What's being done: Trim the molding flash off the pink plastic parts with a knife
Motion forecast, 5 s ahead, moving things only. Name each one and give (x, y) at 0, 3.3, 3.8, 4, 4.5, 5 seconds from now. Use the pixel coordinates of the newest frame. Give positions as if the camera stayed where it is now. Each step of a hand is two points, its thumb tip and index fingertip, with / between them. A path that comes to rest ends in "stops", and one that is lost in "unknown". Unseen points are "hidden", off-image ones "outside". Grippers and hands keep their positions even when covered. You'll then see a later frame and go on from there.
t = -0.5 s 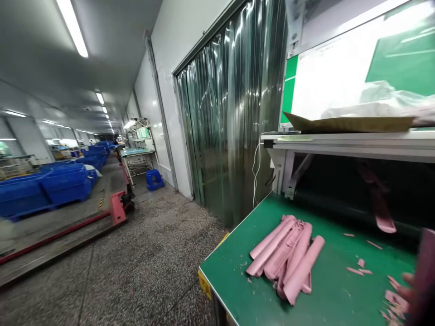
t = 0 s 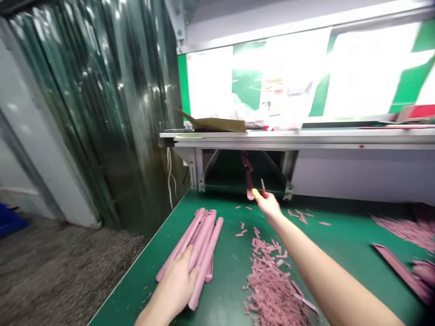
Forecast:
red-handled knife: (264, 191) outside outside hidden outside (333, 293)
long pink plastic part: (249, 184) hidden outside outside outside outside
long pink plastic part: (207, 261) (233, 287) stops
right hand: (255, 194)/(257, 193) outside outside unknown

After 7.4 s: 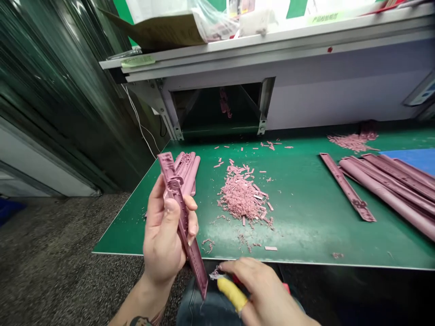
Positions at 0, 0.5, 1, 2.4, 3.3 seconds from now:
red-handled knife: (228, 278) (244, 269) (256, 272) (260, 241) (244, 247)
long pink plastic part: (185, 226) (166, 238) (177, 227) (215, 250) (188, 227)
left hand: (175, 201)/(175, 180) (159, 271)/(164, 214) (201, 232)/(189, 200) (206, 264)/(216, 235) (192, 215)/(200, 218)
right hand: (227, 284)/(217, 274) (227, 268)/(219, 273) (227, 279)/(228, 278) (244, 246)/(249, 254) (245, 260)/(239, 260)

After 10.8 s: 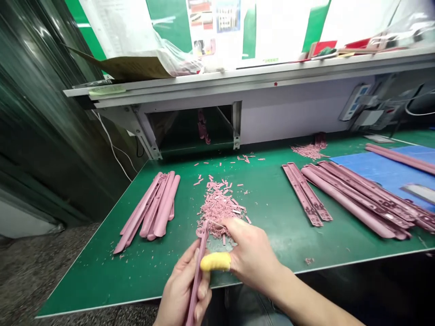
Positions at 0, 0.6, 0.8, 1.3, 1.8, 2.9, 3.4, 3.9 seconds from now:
red-handled knife: (217, 225) (217, 275) (209, 311) (225, 298) (248, 309) (229, 280) (225, 276) (217, 272)
long pink plastic part: (198, 274) (169, 282) (152, 267) (119, 313) (165, 267) (130, 266) (185, 294) (183, 289)
left hand: (202, 252)/(205, 240) (169, 229)/(183, 232) (125, 228)/(145, 218) (120, 300)/(131, 259) (176, 255)/(133, 225) (168, 294)/(197, 272) (187, 310)/(194, 273) (192, 304)/(199, 262)
right hand: (207, 260)/(220, 238) (218, 284)/(208, 285) (214, 321)/(204, 306) (215, 305)/(211, 304) (212, 317)/(214, 314) (220, 283)/(228, 290) (215, 283)/(224, 279) (214, 266)/(224, 273)

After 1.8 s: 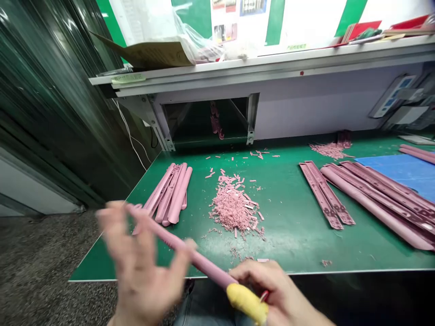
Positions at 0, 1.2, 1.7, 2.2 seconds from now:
red-handled knife: (262, 295) (243, 267) (239, 262) (230, 259)
long pink plastic part: (182, 248) (151, 244) (201, 274) (198, 270)
left hand: (192, 238)/(157, 205) (184, 273)/(211, 256) (201, 289)/(210, 256) (206, 285)/(213, 247)
right hand: (226, 298)/(226, 296) (235, 268)/(240, 277) (231, 268)/(237, 266) (228, 252)/(236, 261)

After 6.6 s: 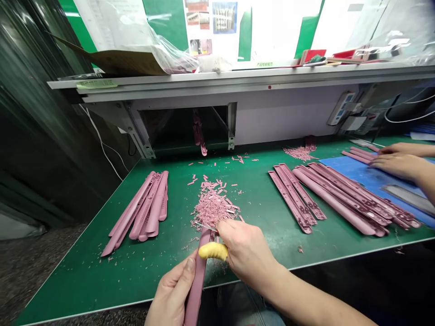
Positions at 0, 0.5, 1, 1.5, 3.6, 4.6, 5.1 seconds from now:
red-handled knife: (217, 234) (214, 232) (211, 230) hidden (239, 288) (217, 281) (216, 273)
long pink plastic part: (181, 272) (175, 269) (193, 288) (177, 285) (153, 261) (117, 273) (183, 286)
right hand: (205, 244)/(221, 246) (203, 299)/(206, 277) (199, 242)/(219, 238) outside/(207, 299) (203, 309)/(208, 298) (211, 289)/(223, 287) (205, 286)/(213, 266)

